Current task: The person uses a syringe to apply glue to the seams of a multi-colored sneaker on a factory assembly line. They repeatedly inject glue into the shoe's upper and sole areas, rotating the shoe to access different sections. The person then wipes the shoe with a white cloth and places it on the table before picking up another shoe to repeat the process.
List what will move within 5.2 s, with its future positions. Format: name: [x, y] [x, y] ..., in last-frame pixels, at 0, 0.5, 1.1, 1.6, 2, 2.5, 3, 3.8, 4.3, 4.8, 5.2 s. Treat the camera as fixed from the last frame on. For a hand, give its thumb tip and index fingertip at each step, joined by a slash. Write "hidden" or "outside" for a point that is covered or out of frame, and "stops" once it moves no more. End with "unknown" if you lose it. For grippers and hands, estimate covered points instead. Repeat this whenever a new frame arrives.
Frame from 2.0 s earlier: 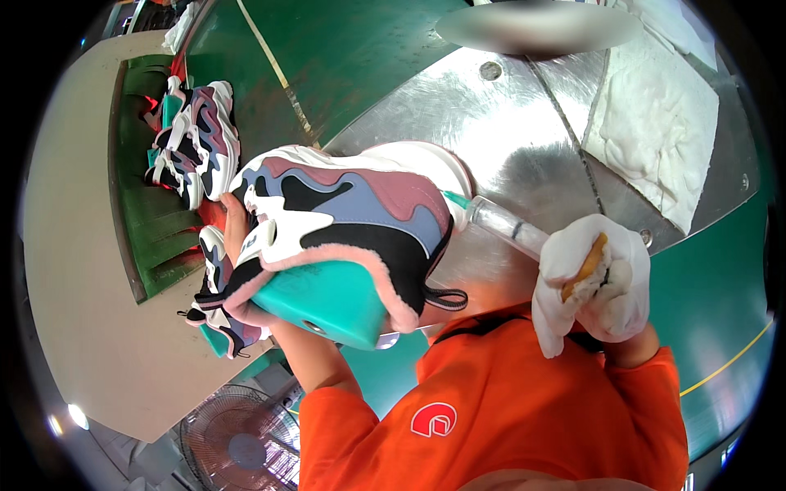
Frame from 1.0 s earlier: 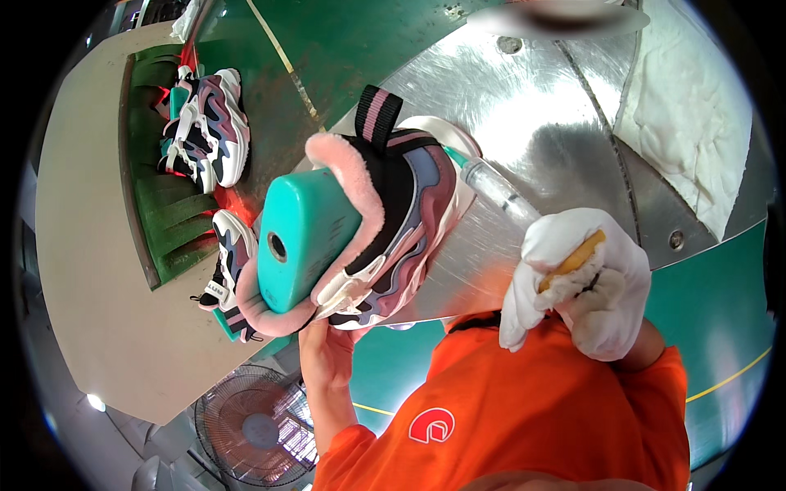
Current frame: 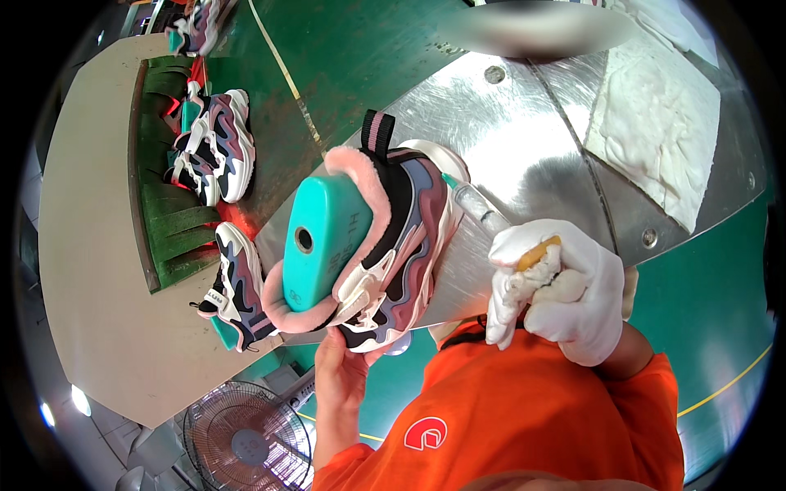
multi-colored sneaker on teal last: [368, 243] [386, 250] [409, 243] [384, 228] [356, 226] [343, 280] [326, 281] [335, 261] [329, 276] [303, 159] [418, 227]
glue syringe with cloth-padded plunger: [485, 212] [480, 224] [477, 250] [546, 220] [574, 138] [457, 135] [627, 169] [670, 137] [673, 144] [674, 148] [653, 205]
left hand: [327, 326]/[357, 309] [371, 348]/[398, 328] [420, 364]/[440, 338] [322, 307]/[314, 284] [327, 253]/[298, 202] [310, 319]/[270, 235] [300, 342]/[239, 274] [328, 319]/[269, 308] [359, 348]/[227, 337] [285, 211]/[231, 180] [407, 277]/[311, 193]
right hand: [509, 322]/[497, 265] [521, 308]/[485, 257] [502, 339]/[490, 279] [537, 339]/[546, 254] [525, 312]/[551, 176] [449, 317]/[444, 178] [555, 298]/[610, 194] [630, 209]/[656, 158] [636, 212]/[658, 156] [646, 218]/[666, 166] [648, 326]/[655, 243]

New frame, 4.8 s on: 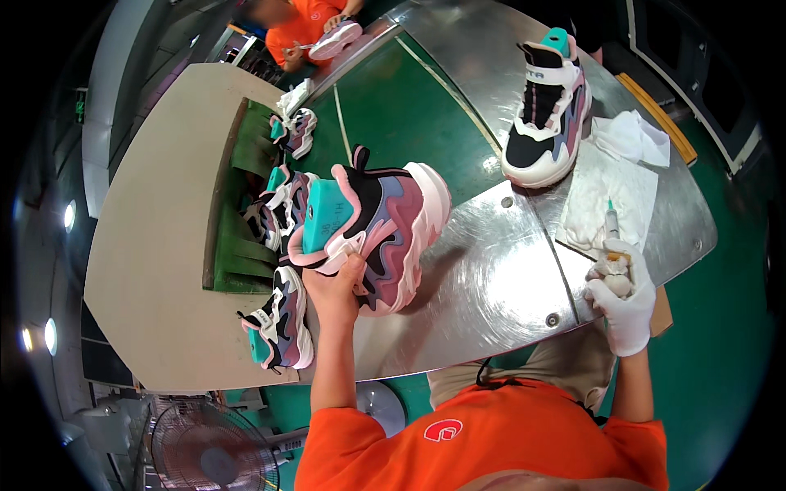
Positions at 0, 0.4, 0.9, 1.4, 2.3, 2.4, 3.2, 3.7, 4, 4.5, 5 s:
multi-colored sneaker on teal last: [375, 233] [432, 293] [426, 308] [428, 304] [426, 296] [425, 289] [403, 251] [391, 149] [366, 190] stops
multi-colored sneaker on teal last: [548, 113] [548, 113] [548, 113] [548, 113] [548, 113] [548, 113] [548, 113] [548, 113] [548, 113] [539, 101] [422, 308]
glue syringe with cloth-padded plunger: [612, 228] [586, 262] [538, 275] [534, 297] [603, 234] [615, 225] [556, 208] [616, 219] [611, 226] [597, 216] [593, 250]
left hand: [360, 258]/[320, 232] [429, 310]/[378, 253] [431, 334]/[374, 270] [441, 320]/[383, 265] [419, 331]/[355, 275] [413, 338]/[343, 285] [383, 274]/[342, 244] [379, 128]/[365, 128] [384, 101]/[342, 82] [505, 63]/[534, 56] [387, 341]/[392, 321]
right hand: [594, 281]/[608, 243] [593, 340]/[591, 286] [568, 342]/[549, 296] [541, 383]/[554, 364] [587, 313]/[602, 262] [597, 310]/[610, 265] [537, 279]/[524, 239] [576, 287]/[598, 246] [573, 295]/[592, 251] [563, 267]/[582, 236] [593, 290]/[595, 266]

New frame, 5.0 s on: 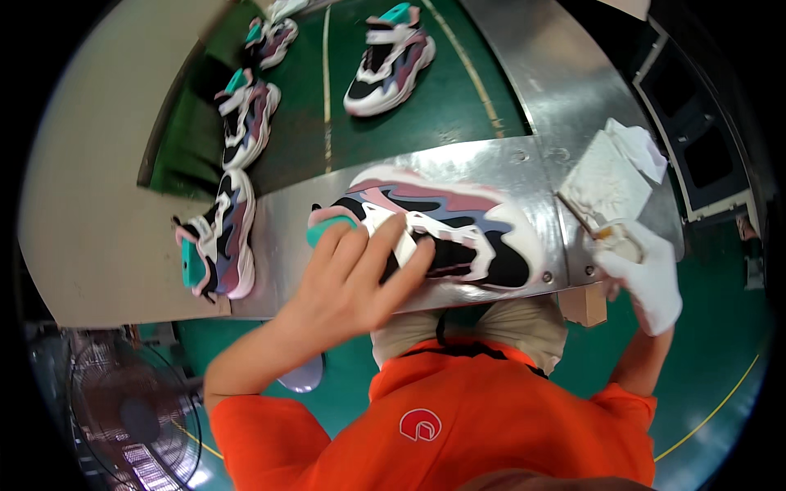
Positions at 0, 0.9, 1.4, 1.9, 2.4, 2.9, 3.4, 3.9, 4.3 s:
multi-colored sneaker on teal last: [430, 233] [403, 248] [418, 251] [422, 252] [425, 255] [435, 258] stops
glue syringe with cloth-padded plunger: [604, 223] [413, 206] [440, 207] [464, 206] [495, 201] [527, 196] [543, 200] [560, 211] [575, 221]
left hand: [392, 262]/[414, 237] [408, 305]/[419, 298] [419, 305]/[416, 296] [404, 304]/[415, 300] [395, 295]/[411, 290] [400, 299]/[411, 292] [399, 296]/[411, 290] [414, 300]/[414, 286] [431, 317]/[418, 297]
right hand: [600, 256]/[599, 238] [472, 173]/[456, 193] [516, 164]/[492, 183] [548, 161]/[518, 178] [582, 166]/[546, 180] [615, 175]/[571, 185] [625, 189]/[580, 196] [631, 211]/[586, 219] [644, 231]/[603, 232]

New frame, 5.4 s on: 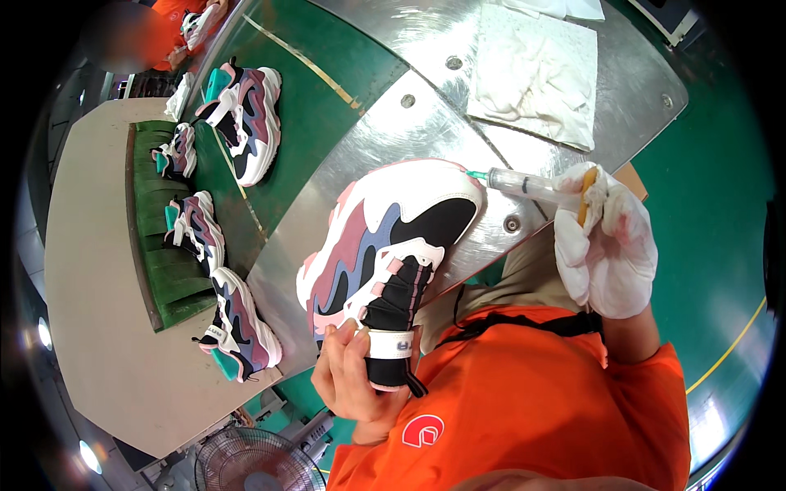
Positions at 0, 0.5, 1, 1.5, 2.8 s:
multi-colored sneaker on teal last: [387, 258] [375, 241] [358, 209] [342, 196] [375, 241]
glue syringe with cloth-padded plunger: [531, 187] [508, 188] [485, 170] [477, 157] [523, 15]
left hand: [409, 331]/[359, 331] [384, 313]/[324, 295] [330, 261]/[285, 227] [288, 220]/[270, 196] [369, 315]/[302, 301]
right hand: [642, 202]/[561, 188] [566, 272]/[530, 218] [523, 274]/[501, 205] [509, 265]/[489, 195] [472, 82]/[495, 44]

